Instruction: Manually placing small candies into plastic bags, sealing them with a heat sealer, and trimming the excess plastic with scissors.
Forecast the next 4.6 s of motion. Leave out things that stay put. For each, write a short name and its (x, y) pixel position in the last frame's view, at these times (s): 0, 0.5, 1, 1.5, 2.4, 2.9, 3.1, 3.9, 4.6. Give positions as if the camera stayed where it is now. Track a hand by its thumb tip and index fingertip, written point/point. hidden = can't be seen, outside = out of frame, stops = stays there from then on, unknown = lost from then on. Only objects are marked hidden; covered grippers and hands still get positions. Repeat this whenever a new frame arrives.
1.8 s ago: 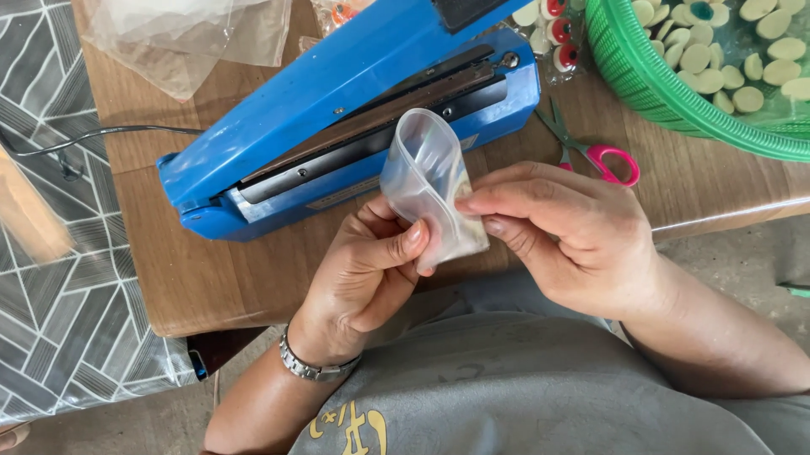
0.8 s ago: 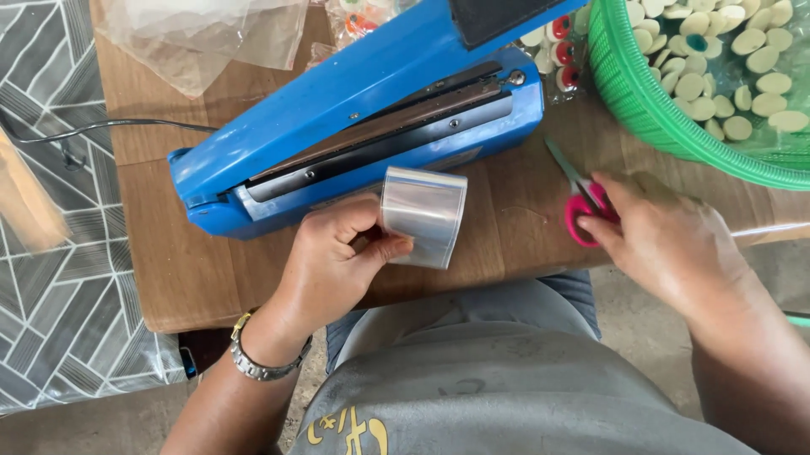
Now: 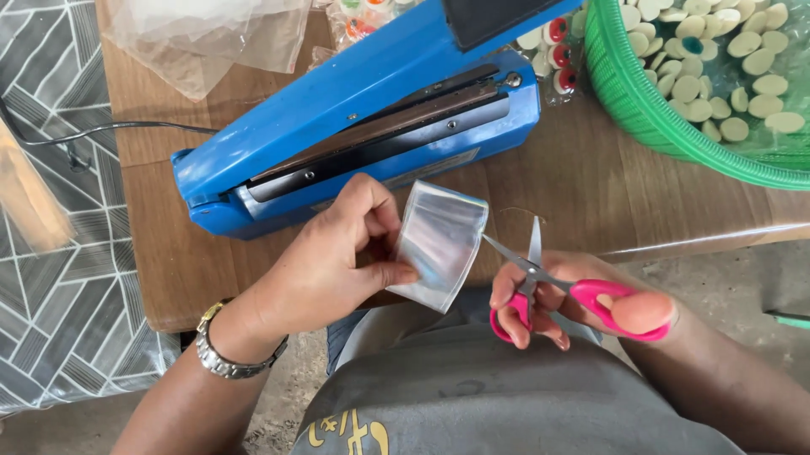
pink-handled scissors: (547, 286) (551, 276) (547, 273) (544, 283) (573, 304) (579, 326) (566, 322) (504, 293) (490, 289)
stack of small clear plastic bags: (438, 245) (455, 268) (451, 267) (446, 264) (466, 262) (460, 272) (450, 261) (416, 237) (428, 236)
left hand: (410, 278)/(384, 233) (423, 291)/(415, 301) (411, 289)/(442, 299) (396, 284)/(432, 297) (414, 269)/(440, 277) (417, 286)/(458, 283) (408, 309)/(435, 280) (429, 230)/(421, 236) (442, 249)/(433, 241)
right hand: (662, 295)/(503, 308) (665, 270)/(492, 306) (657, 284)/(497, 298) (583, 291)/(514, 309) (634, 361)/(537, 308) (662, 393)/(545, 325) (633, 378)/(534, 312) (519, 337)/(487, 291) (556, 364)/(469, 283)

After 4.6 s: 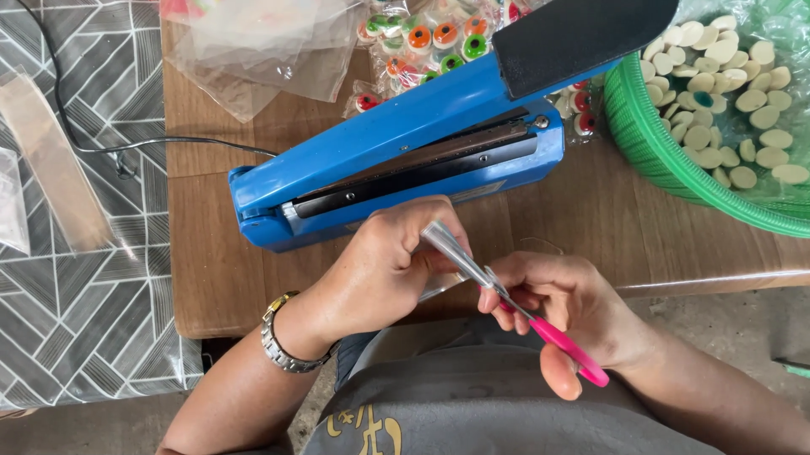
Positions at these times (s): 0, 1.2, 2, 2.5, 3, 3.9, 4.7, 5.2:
pink-handled scissors: (516, 307) (515, 312) (514, 307) (519, 307) (524, 306) (521, 305) (584, 202) (572, 159)
stack of small clear plastic bags: (453, 257) (453, 259) (455, 256) (464, 265) (473, 264) (467, 264) (456, 286) (471, 240)
left hand: (465, 270)/(459, 261) (465, 267)/(460, 261) (460, 259)/(454, 257) (476, 272)/(469, 269) (470, 261)/(473, 265) (454, 259)/(472, 273) (442, 296)/(443, 268) (451, 238)/(466, 213)
right hand: (575, 381)/(489, 304) (533, 376)/(500, 323) (522, 369)/(502, 313) (553, 335)/(505, 276) (535, 340)/(505, 271) (543, 343)/(498, 270) (578, 234)/(617, 204) (511, 263)/(524, 243)

